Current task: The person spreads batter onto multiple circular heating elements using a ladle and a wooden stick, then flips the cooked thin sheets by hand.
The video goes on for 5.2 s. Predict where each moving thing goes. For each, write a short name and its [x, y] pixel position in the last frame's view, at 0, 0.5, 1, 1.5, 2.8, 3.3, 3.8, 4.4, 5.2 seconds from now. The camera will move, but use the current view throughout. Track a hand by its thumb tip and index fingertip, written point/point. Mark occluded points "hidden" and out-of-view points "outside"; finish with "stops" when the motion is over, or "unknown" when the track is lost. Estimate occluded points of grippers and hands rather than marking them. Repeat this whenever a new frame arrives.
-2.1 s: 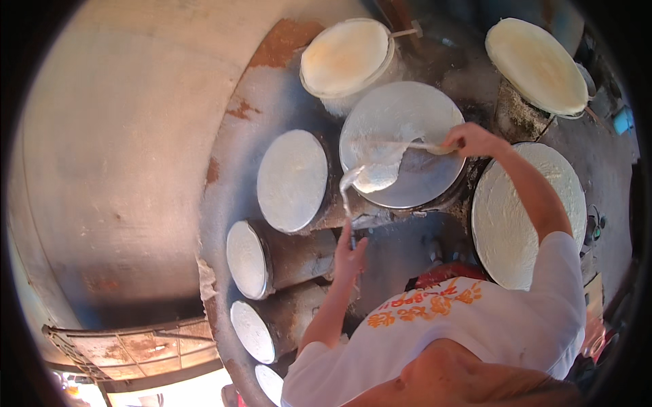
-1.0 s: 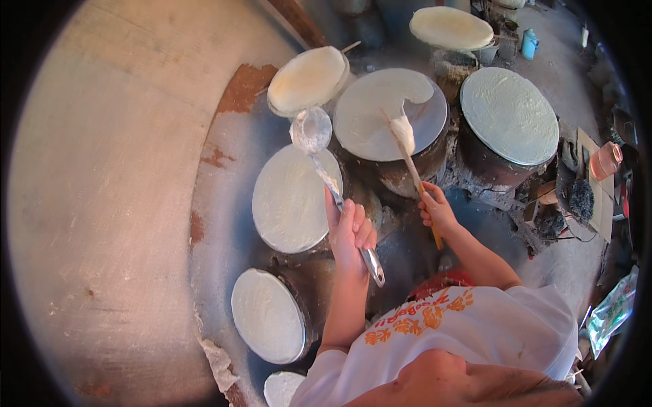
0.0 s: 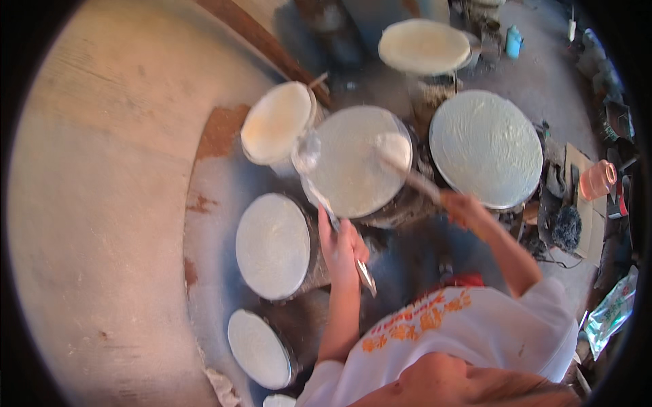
metal ladle: [328, 209] [358, 157] [370, 155] [397, 181] outside outside outside outside outside
long flat wooden stick: [420, 183] [421, 153] [430, 161] [414, 159] [481, 235] [455, 261] [359, 258] outside [315, 406]
left hand: [349, 220]/[326, 203] [367, 185]/[347, 173] [364, 157]/[362, 166] [377, 192]/[383, 207] outside outside outside outside outside
right hand: [445, 202]/[438, 198] [448, 173]/[439, 163] [459, 174]/[450, 166] [439, 200]/[433, 190] [482, 224]/[481, 222] [478, 241]/[474, 237] [413, 252]/[401, 246] [365, 401]/[355, 404] [340, 389]/[328, 390]

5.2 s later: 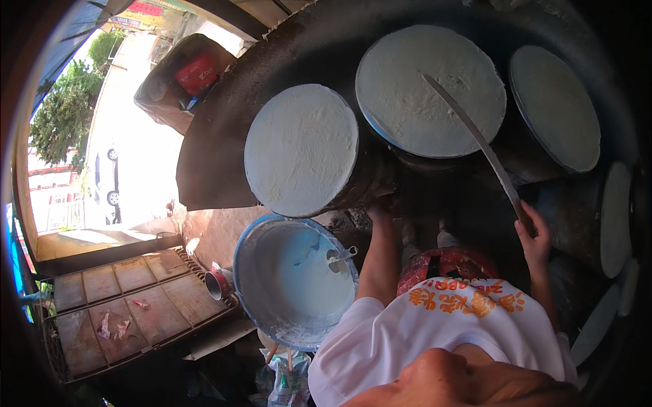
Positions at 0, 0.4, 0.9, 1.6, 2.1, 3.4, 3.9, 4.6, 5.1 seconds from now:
long flat wooden stick: [484, 146] [539, 166] [475, 183] [551, 136] [517, 187] [541, 99] [551, 86] [407, 19] [382, 24]
thin round cooked sheet: [431, 92] [431, 92] [431, 92] [431, 92] [431, 92] [431, 92] [430, 91] [445, 88] [453, 85]
left hand: [373, 193]/[378, 183] [368, 180]/[374, 177] [421, 198]/[425, 202] [458, 182]/[456, 181] [469, 165]/[465, 145] [357, 86]/[340, 96] [361, 85]/[351, 87] [368, 91]/[342, 82] [363, 148]/[346, 145]
right hand: [518, 224]/[521, 204] [551, 231]/[559, 217] [503, 239]/[508, 223] [561, 200]/[567, 184] [555, 233]/[558, 217] [555, 165]/[553, 155] [569, 158]/[565, 147] [460, 46]/[460, 41] [457, 36]/[459, 30]

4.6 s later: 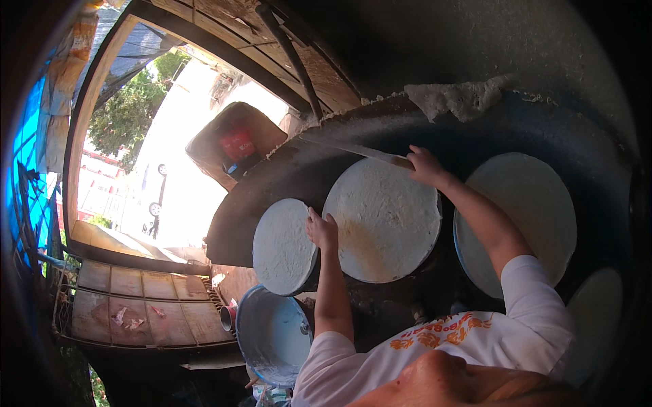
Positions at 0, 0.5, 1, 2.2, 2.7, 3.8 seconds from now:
long flat wooden stick: [359, 150] [314, 180] [392, 188] hidden [604, 316] [545, 150]
thin round cooked sheet: [383, 219] [368, 230] [421, 292] hidden hidden hidden
left hand: [328, 216]/[309, 208] [308, 267]/[299, 262] [353, 198]/[357, 185] [577, 376]/[581, 372] unknown
right hand: [411, 168]/[412, 162] [382, 177]/[381, 173] [467, 281]/[478, 284] unknown

